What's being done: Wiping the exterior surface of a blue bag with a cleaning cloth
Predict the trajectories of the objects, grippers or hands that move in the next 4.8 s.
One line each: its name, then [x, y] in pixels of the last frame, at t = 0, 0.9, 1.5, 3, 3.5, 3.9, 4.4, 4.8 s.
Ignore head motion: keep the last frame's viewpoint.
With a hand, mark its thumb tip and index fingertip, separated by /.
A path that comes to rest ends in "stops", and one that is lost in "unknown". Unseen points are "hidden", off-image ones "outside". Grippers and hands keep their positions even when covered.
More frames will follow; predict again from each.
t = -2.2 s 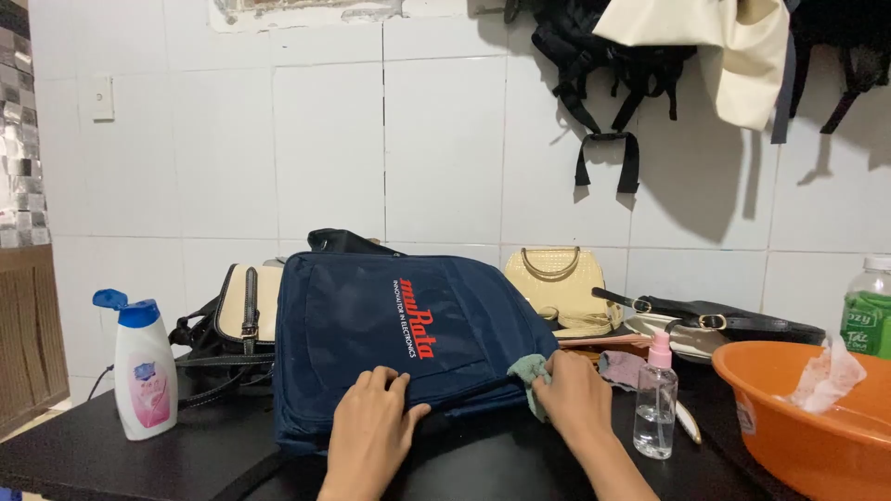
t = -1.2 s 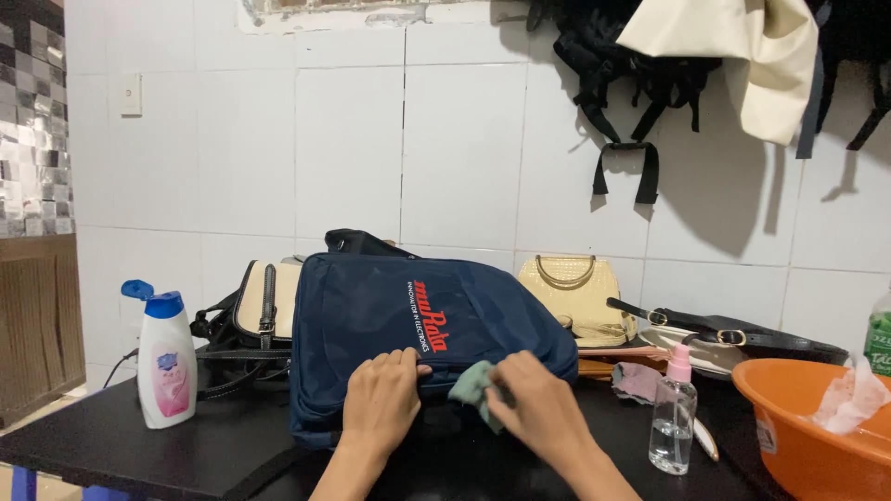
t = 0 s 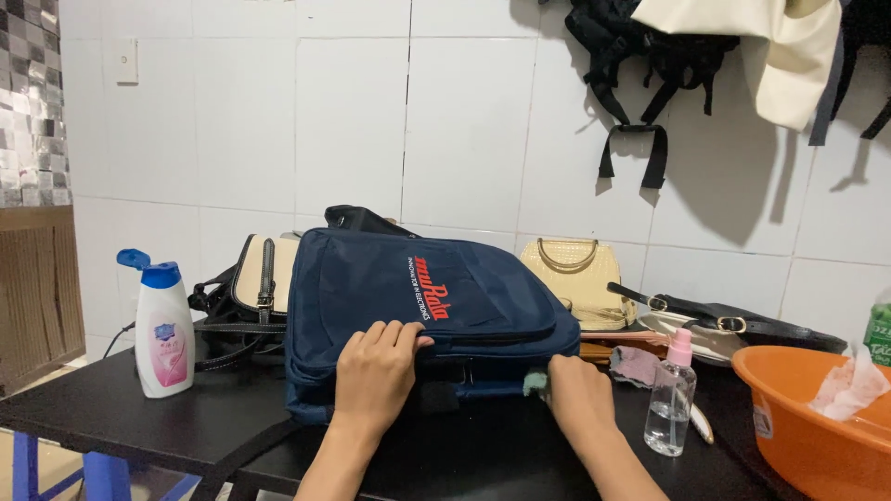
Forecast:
light green cleaning cloth: [536, 383] [487, 386] [536, 382] [481, 388] [527, 379] [570, 367] [537, 337] [475, 345]
right hand: [570, 389]/[565, 394] [521, 394]/[514, 401] [557, 396]/[554, 383] [503, 394]/[495, 385] [553, 390]/[553, 380] [592, 371]/[596, 379] [541, 341]/[547, 339] [480, 359]/[489, 356]

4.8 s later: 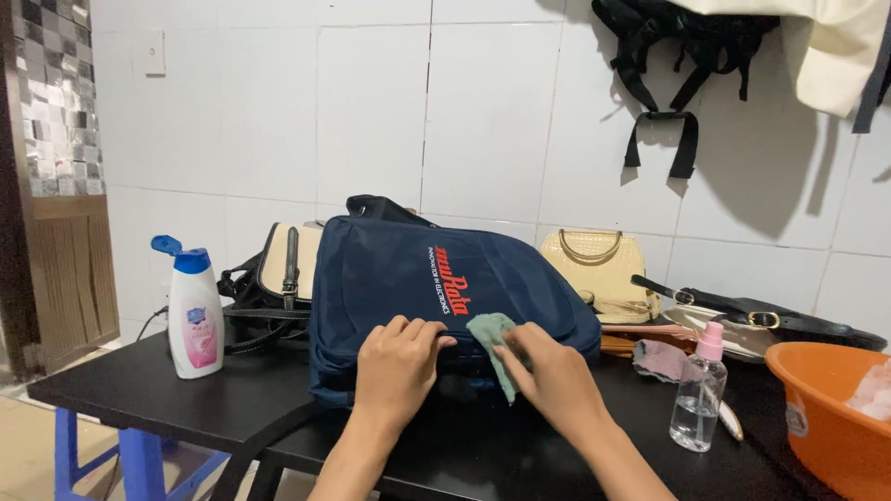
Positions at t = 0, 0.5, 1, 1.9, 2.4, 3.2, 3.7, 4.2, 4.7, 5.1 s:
light green cleaning cloth: [493, 340] [564, 340] [549, 352] [504, 364] [552, 352] [528, 361] [493, 363] [550, 352] [534, 358] [496, 368]
right hand: [498, 354]/[507, 351] [571, 347]/[581, 347] [554, 364]/[573, 381] [512, 365]/[517, 378] [567, 363]/[576, 381] [538, 370]/[557, 382] [504, 367]/[513, 377] [565, 356]/[569, 379] [544, 364]/[560, 383] [504, 372]/[503, 374]

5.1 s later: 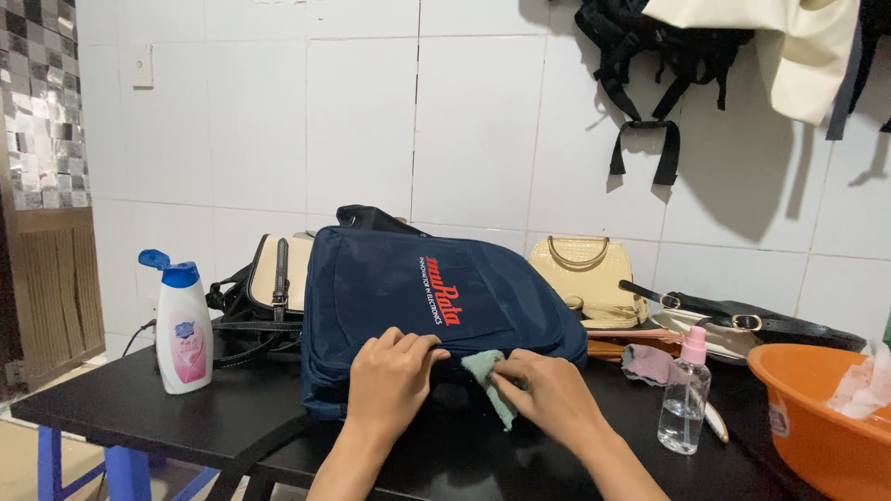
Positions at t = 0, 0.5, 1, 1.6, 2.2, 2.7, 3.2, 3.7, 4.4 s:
light green cleaning cloth: [487, 374] [510, 374] [551, 361] [489, 378] [512, 376] [560, 342] [491, 348] [513, 330] [451, 335]
left hand: [444, 351]/[434, 348] [445, 352]/[435, 348] [445, 352]/[434, 350] [445, 353]/[434, 350] [447, 353]/[434, 351] [444, 354]/[433, 349] [445, 356]/[435, 353] [444, 356]/[447, 328] [432, 365]/[439, 331]
right hand: [495, 378]/[494, 381] [532, 381]/[546, 386] [569, 367]/[577, 382] [497, 381]/[496, 384] [535, 382]/[544, 392] [576, 348]/[581, 365] [499, 360]/[498, 346] [520, 345]/[522, 332] [517, 365]/[510, 355]

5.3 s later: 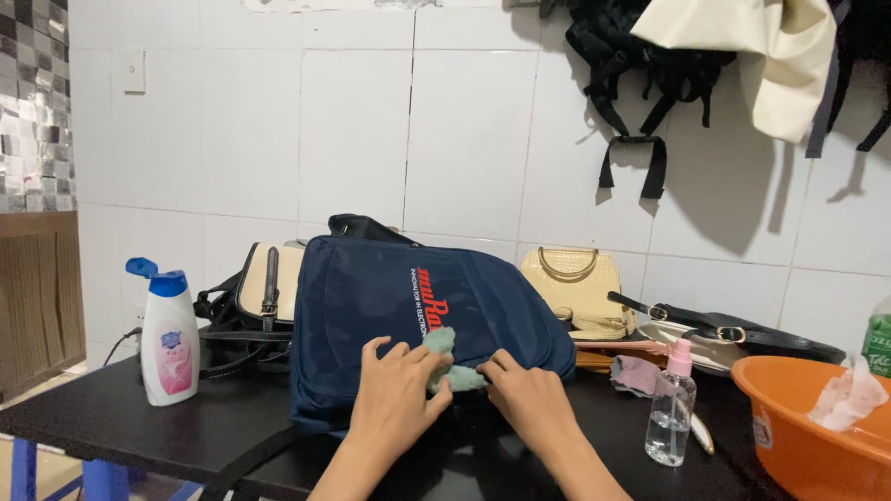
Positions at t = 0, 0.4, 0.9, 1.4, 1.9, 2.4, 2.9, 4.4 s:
light green cleaning cloth: [450, 363] [413, 371] [364, 377] [459, 369] [491, 361] [436, 375] [336, 370] [474, 352]
left hand: [447, 380]/[448, 364] [407, 388]/[405, 385] [354, 394]/[362, 391] [447, 398]/[457, 389] [481, 387]/[485, 385] [428, 391]/[435, 386] [330, 387]/[340, 377] [470, 356]/[468, 361]
right hand: [490, 388]/[487, 373] [488, 387]/[484, 370] [487, 386]/[483, 370] [510, 384]/[526, 365] [539, 384]/[527, 365] [532, 389]/[521, 370] stops

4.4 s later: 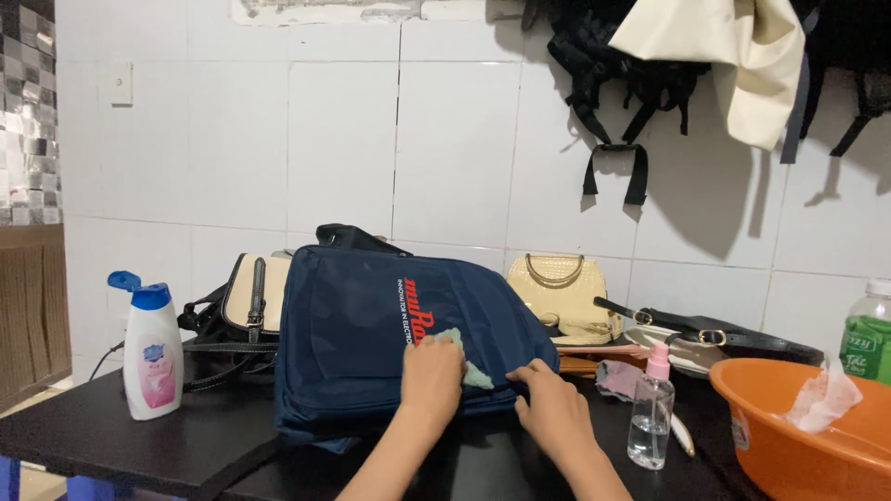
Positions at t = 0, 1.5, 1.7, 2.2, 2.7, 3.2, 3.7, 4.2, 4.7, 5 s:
light green cleaning cloth: [461, 358] [375, 357] [397, 342] [403, 281] [410, 281] [434, 322] [407, 349] [442, 323] [438, 298] [436, 287]
left hand: [456, 362]/[455, 367] [351, 368]/[363, 365] [377, 343]/[376, 338] [405, 302]/[404, 300] [404, 296]/[411, 304] [432, 317]/[414, 325] [453, 351]/[458, 361] [458, 355]/[450, 355] [443, 341]/[435, 323] [438, 324]/[438, 299]

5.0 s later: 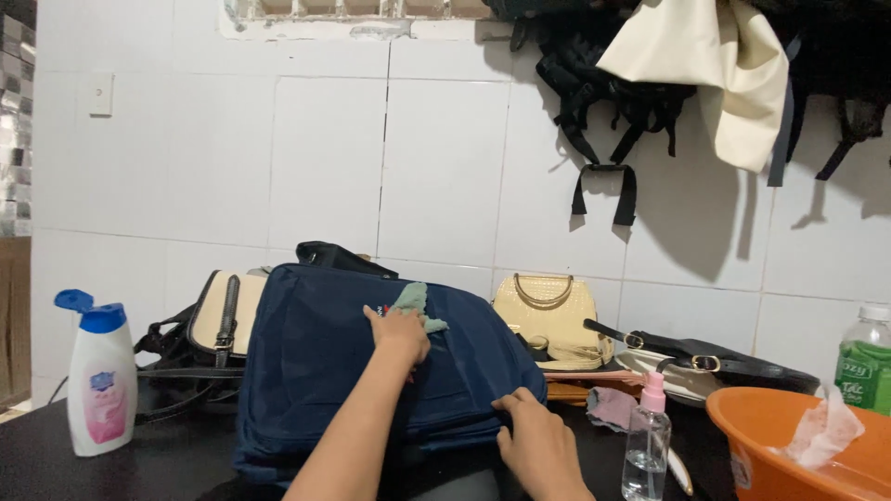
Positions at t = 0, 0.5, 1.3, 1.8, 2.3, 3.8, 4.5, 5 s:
light green cleaning cloth: [418, 306] [390, 293] [317, 301] [306, 335] [303, 368] [402, 386] [440, 370] [425, 322]
left hand: [419, 345]/[420, 318] [397, 338]/[397, 306] [313, 318]/[323, 315] [291, 345]/[310, 350] [293, 385]/[312, 384] [416, 416]/[411, 419] [440, 399]/[447, 389] [427, 349]/[428, 338]

